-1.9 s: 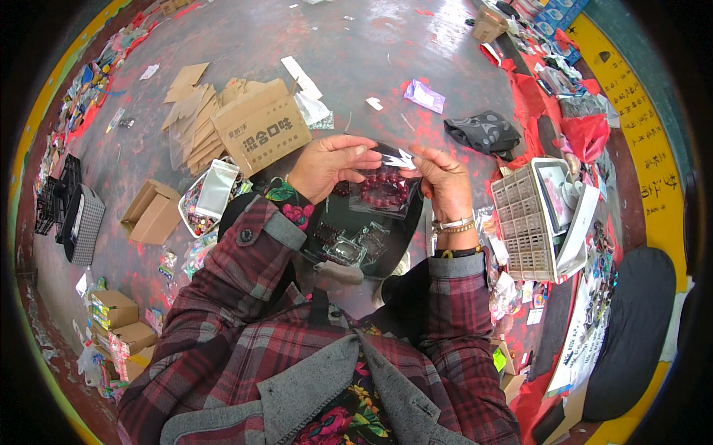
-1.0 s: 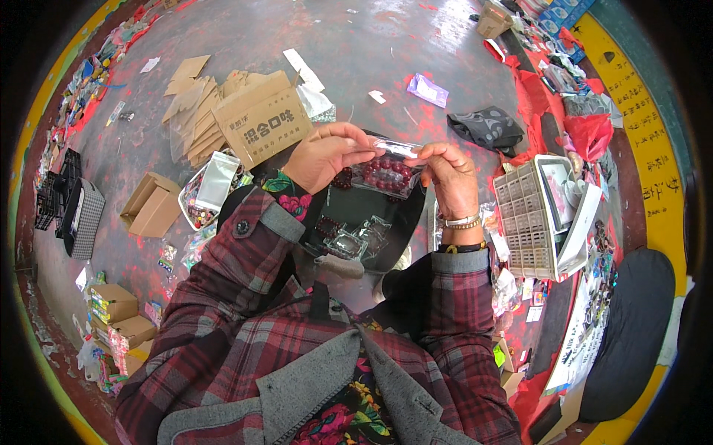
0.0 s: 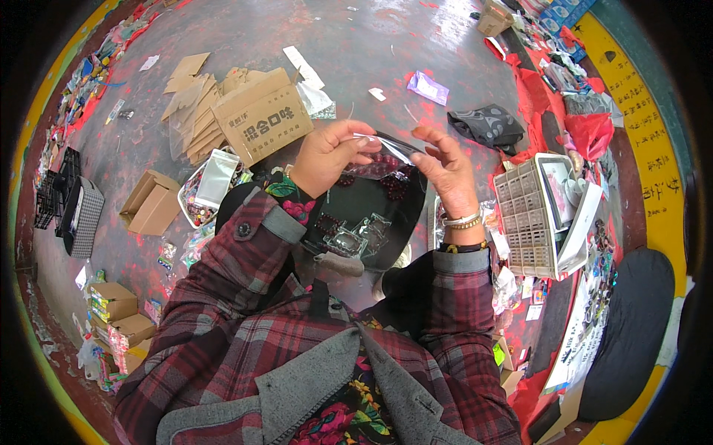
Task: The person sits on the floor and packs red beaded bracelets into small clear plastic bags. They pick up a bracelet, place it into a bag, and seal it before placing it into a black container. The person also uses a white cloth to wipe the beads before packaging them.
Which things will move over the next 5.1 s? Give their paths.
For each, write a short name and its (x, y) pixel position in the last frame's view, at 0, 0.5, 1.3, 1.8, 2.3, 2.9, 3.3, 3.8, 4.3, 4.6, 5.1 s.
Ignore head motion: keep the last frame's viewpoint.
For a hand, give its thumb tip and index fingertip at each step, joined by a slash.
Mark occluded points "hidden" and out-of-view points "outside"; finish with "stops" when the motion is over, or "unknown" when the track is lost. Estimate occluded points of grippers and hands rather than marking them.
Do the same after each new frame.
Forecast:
clear plastic bag with red bead bracelet: (381, 165) (381, 177) (375, 189) (377, 181) (374, 175) (382, 176) (379, 172) (374, 167) (393, 162) (395, 175) (390, 187)
left hand: (361, 140)/(373, 133) (374, 153)/(383, 147) (376, 168)/(374, 164) (364, 151)/(371, 152) (359, 127)/(368, 139) (364, 141)/(373, 143) (361, 138)/(371, 142) (347, 123)/(355, 129) (344, 119)/(360, 122) (359, 135)/(369, 129) (372, 155)/(378, 155)
right hand: (415, 155)/(421, 134) (400, 167)/(404, 163) (394, 172)/(398, 170) (413, 165)/(413, 164) (417, 160)/(414, 158) (421, 159)/(418, 156) (427, 157)/(424, 136) (412, 159)/(410, 135) (419, 151)/(410, 147) (413, 163)/(408, 159) (400, 176)/(396, 167)

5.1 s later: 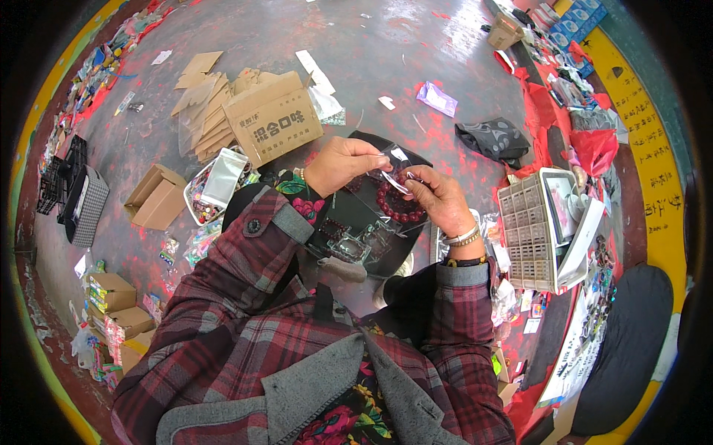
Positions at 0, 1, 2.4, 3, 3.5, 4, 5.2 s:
clear plastic bag with red bead bracelet: (399, 195) (406, 185) (394, 189) (389, 186) (385, 158) (383, 133) (377, 177)
left hand: (382, 162)/(388, 163) (360, 124)/(370, 131) (388, 164)/(393, 168) (377, 146)/(383, 158) (337, 114)/(352, 122) (321, 111)/(338, 112) (339, 128)/(348, 128)
right hand: (409, 184)/(405, 176) (423, 171)/(418, 169) (410, 176)/(415, 175) (431, 175)/(435, 173) (436, 176)/(416, 163) (405, 171)/(401, 170) (419, 182)/(421, 184)

